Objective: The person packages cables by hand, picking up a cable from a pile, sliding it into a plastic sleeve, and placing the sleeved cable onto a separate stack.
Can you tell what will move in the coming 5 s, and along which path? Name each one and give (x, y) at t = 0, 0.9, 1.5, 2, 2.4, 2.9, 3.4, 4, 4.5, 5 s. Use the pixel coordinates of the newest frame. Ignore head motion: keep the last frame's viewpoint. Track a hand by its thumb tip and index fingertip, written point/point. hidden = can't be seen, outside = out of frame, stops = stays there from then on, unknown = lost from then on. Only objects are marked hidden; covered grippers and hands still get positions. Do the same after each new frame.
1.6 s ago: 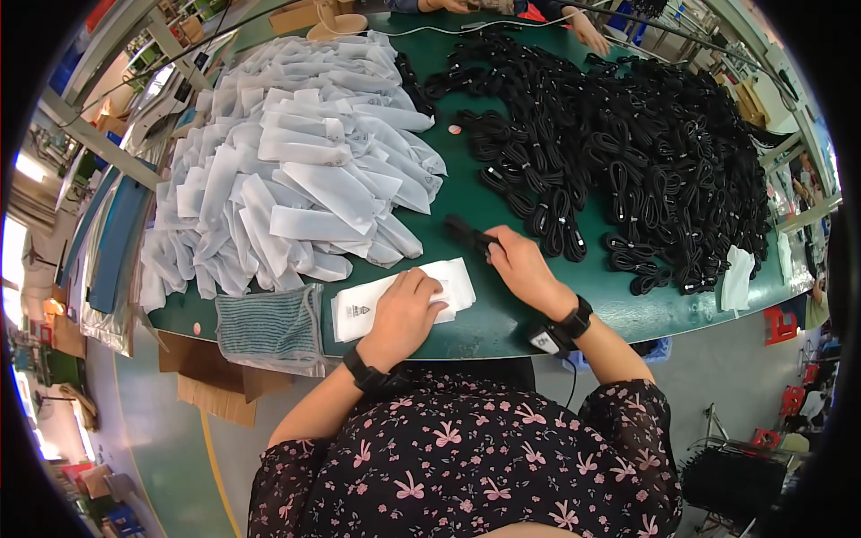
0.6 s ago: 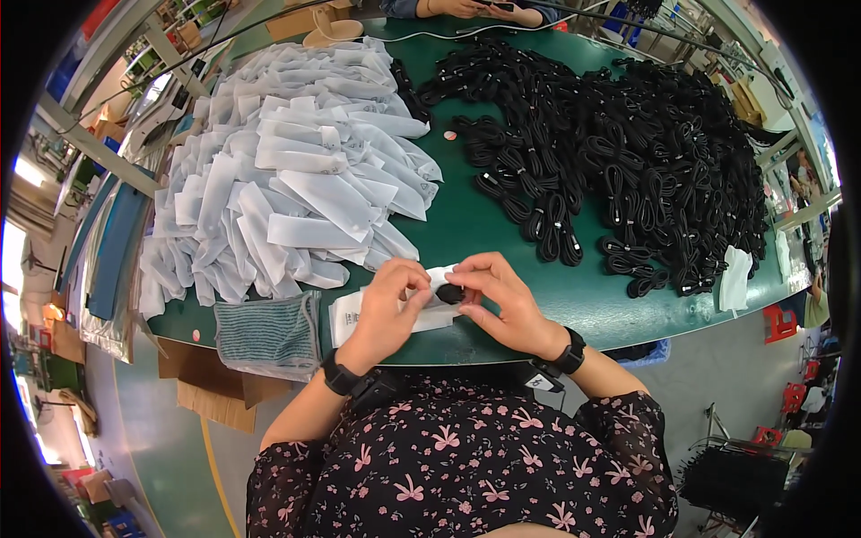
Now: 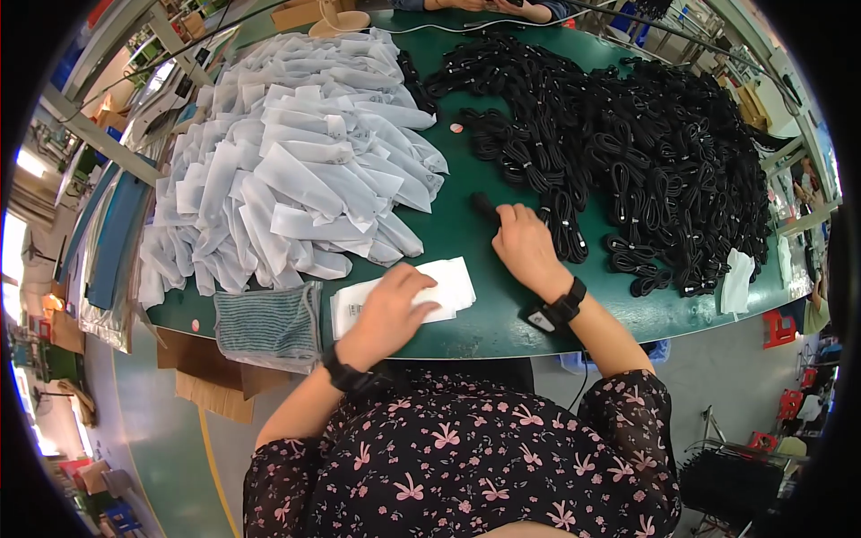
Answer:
coiled black cable: (490, 213) (480, 313) (433, 278) hidden hidden hidden hidden hidden hidden hidden
translucent white plastic sleeve: (377, 303) (386, 300) (417, 285) (329, 185) (329, 185) (329, 185) (329, 185) hidden hidden hidden
coiled black cable: (542, 218) (542, 218) (542, 218) (546, 217) (498, 268) (481, 309) (473, 295) hidden hidden hidden
translucent white plastic sleeve: hidden hidden hidden (405, 296) (387, 300) (391, 289) (438, 296) (350, 190) (307, 119) (282, 106)
heap of white sleeved cables: (296, 165) (296, 165) (296, 165) (296, 165) (296, 165) (296, 165) (296, 165) (296, 165) (277, 151) (267, 151)
left hand: (428, 295)/(427, 282) (439, 303)/(438, 300) (405, 265)/(403, 263) (386, 259)/(386, 242) (440, 298)/(437, 293) (434, 299)/(434, 296) (436, 294)/(435, 289) (319, 177)/(327, 176) (322, 237)/(335, 167) (283, 220)/(283, 155)
right hand: (503, 228)/(502, 213) (484, 315)/(477, 300) (457, 283)/(463, 258) (536, 244)/(543, 231) (507, 285)/(508, 267) (489, 322)/(481, 303) (465, 308)/(465, 288) (430, 260)/(435, 203) (366, 240)/(351, 182) (328, 218)/(305, 160)

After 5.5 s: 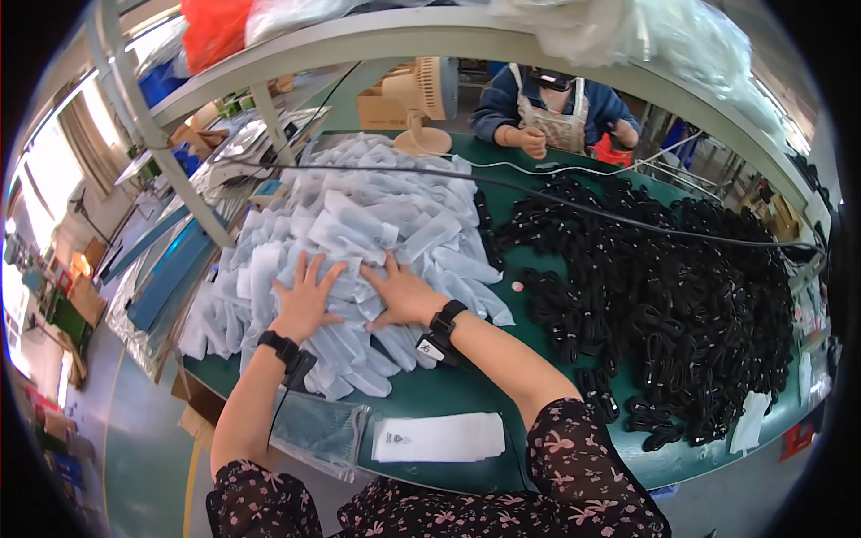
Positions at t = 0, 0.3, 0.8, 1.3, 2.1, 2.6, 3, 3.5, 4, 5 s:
translucent white plastic sleeve: (361, 222) (383, 228) stops
heap of white sleeved cables: (347, 262) (355, 260) (361, 266) (356, 286) stops
small bunch of coiled black cables: (487, 230) (492, 224) (523, 259) (531, 328) stops
coiled black cable: hidden hidden hidden hidden (526, 401) (482, 451) (506, 433) (482, 453) (486, 458) hidden
translucent white plastic sleeve: (437, 438) (437, 438) (437, 438) (437, 438) (426, 429) (422, 431) (422, 431) (419, 427) (418, 429) (423, 351)
left hand: (334, 324)/(342, 267) (335, 333)/(341, 273) (327, 326)/(337, 266) (343, 329)/(352, 284) (460, 433)/(456, 430) (456, 433)/(454, 430) (458, 437)/(458, 434) (456, 439)/(453, 434) (454, 446)/(454, 441) (402, 346)/(401, 333)
right hand: (375, 315)/(366, 262) (476, 240)/(475, 219) (514, 289)/(515, 256) (527, 366)/(531, 331) (526, 414)/(535, 401) (496, 452)/(489, 447) (514, 441)/(504, 437) (492, 456)/(490, 446) (492, 451)/(485, 463) (564, 382)/(572, 365)

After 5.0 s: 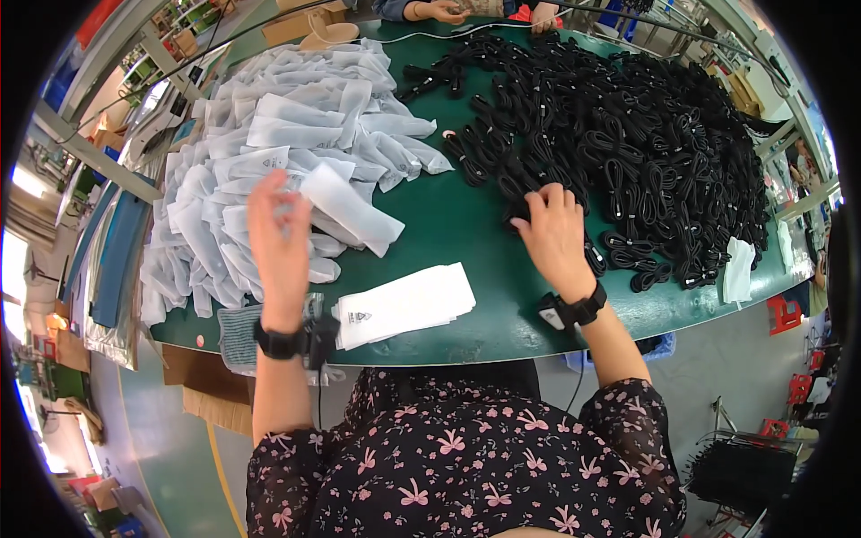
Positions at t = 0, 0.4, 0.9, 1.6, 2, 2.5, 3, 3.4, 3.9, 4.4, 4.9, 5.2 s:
translucent white plastic sleeve: (352, 210) (351, 228) stops
coiled black cable: (538, 204) (486, 251) (462, 319) (464, 315) (451, 284) hidden hidden hidden hidden hidden hidden hidden
translucent white plastic sleeve: (402, 304) (383, 308) (383, 286) (389, 283) (428, 289) (373, 183) stops
coiled black cable: hidden hidden hidden hidden hidden (541, 187) (471, 294) (476, 321) (471, 326) (460, 314) hidden hidden
translucent white plastic sleeve: hidden hidden hidden hidden hidden (405, 301) (383, 309) (381, 309) (388, 302) (425, 308) (331, 186) (344, 181)
left hand: (326, 208)/(324, 198) (433, 301)/(431, 294) (431, 306)/(426, 302) (439, 307)/(439, 306) (432, 273)/(428, 272) (408, 288)/(407, 271) (428, 300)/(422, 296) (432, 309)/(431, 305) (425, 311)/(424, 307) (429, 304)/(427, 301) (310, 211)/(308, 195) (427, 303)/(426, 294)
right hand: (521, 218)/(525, 196) (508, 268)/(506, 250) (492, 324)/(479, 307) (467, 322)/(467, 309) (458, 300)/(466, 274) (533, 202)/(536, 190) (508, 306)/(500, 293) (501, 311)/(494, 305) (490, 315)/(479, 318) (470, 312)/(464, 301) (498, 219)/(500, 200) (506, 229)/(515, 218)

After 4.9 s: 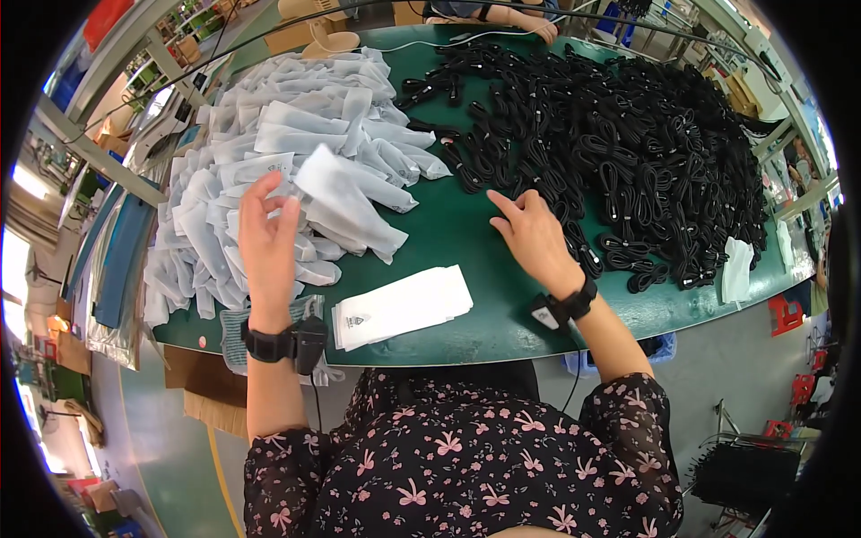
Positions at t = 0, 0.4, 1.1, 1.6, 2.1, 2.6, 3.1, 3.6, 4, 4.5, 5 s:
coiled black cable: (513, 215) (514, 217) (458, 316) (456, 295) hidden hidden hidden hidden hidden hidden hidden
translucent white plastic sleeve: (401, 307) (401, 307) (379, 305) (425, 299) (328, 189) (343, 192) (343, 192) (343, 192) hidden hidden hidden
coiled black cable: hidden hidden (518, 225) (518, 225) (515, 215) (476, 275) (458, 314) hidden hidden hidden hidden
translucent white plastic sleeve: hidden hidden hidden hidden (398, 306) (386, 307) (384, 290) (424, 269) (326, 184) (348, 185) (309, 162)
left hand: (315, 213)/(314, 198) (428, 305)/(426, 296) (426, 306)/(421, 303) (426, 293)/(421, 292) (302, 195)/(304, 186) (429, 306)/(425, 301) (429, 308)/(425, 306) (411, 261)/(406, 261) (301, 177)/(292, 153) (318, 190)/(331, 173) (313, 184)/(315, 169)
right hand: (496, 224)/(499, 205) (505, 234)/(514, 223) (487, 322)/(470, 308) (456, 312)/(452, 291) (509, 235)/(512, 216) (492, 285)/(489, 269) (470, 316)/(466, 301) (463, 284)/(460, 260) (558, 259)/(570, 222) (550, 263)/(556, 222) (548, 258)/(553, 228)

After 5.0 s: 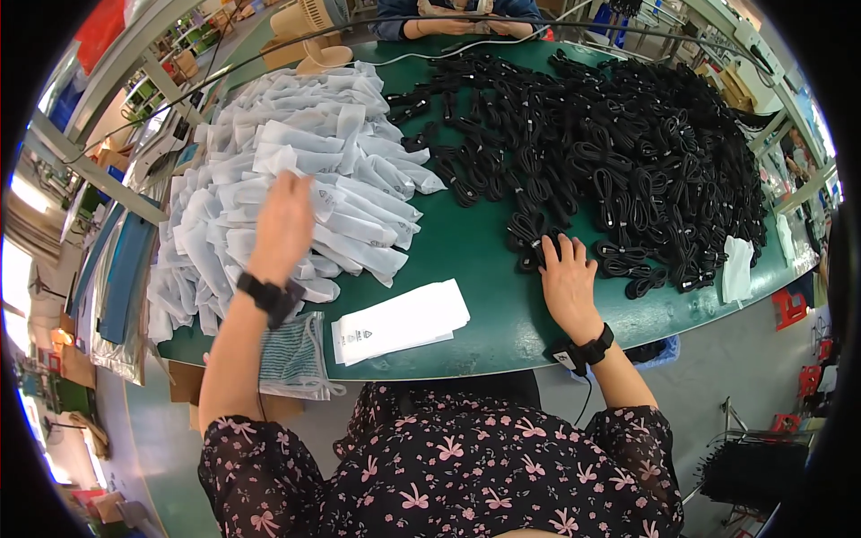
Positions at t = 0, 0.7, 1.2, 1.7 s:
coiled black cable: (552, 247) (473, 309) (477, 341) (438, 303)
translucent white plastic sleeve: (401, 321) (383, 323) (389, 314) (420, 313)
left hand: (308, 203)/(309, 188) (428, 317)/(425, 314) (436, 326)/(434, 324) (413, 290)/(412, 287)
right hand: (545, 267)/(549, 237) (494, 316)/(484, 308) (483, 329)/(465, 328) (453, 313)/(452, 286)

